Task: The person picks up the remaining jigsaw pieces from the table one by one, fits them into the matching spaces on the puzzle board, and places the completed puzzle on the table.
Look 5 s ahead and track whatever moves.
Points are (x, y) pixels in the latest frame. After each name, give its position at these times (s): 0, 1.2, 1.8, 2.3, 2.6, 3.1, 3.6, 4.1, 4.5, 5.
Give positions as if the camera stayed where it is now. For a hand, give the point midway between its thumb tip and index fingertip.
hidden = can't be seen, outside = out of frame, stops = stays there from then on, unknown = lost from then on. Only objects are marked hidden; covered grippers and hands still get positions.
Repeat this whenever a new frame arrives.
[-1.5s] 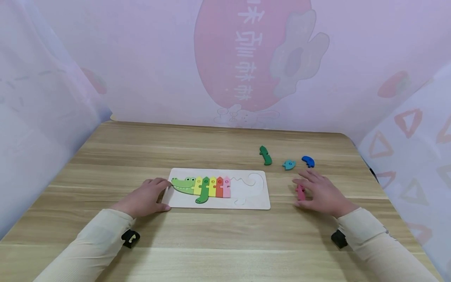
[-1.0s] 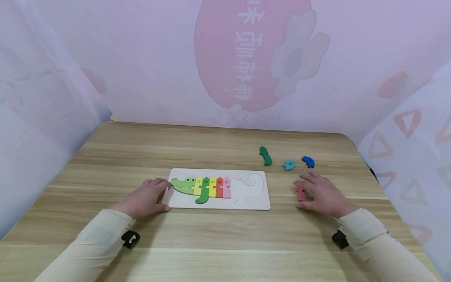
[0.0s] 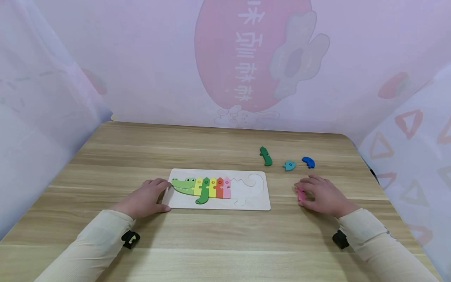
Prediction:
dark pink puzzle piece: (302, 194) (301, 195) (300, 194) (299, 192) (299, 190) (297, 187) (296, 185) (295, 183) (294, 182) (291, 180)
right hand: (288, 193) (288, 194) (288, 193) (287, 191) (287, 190) (285, 188) (284, 186) (282, 185) (281, 182) (279, 181)

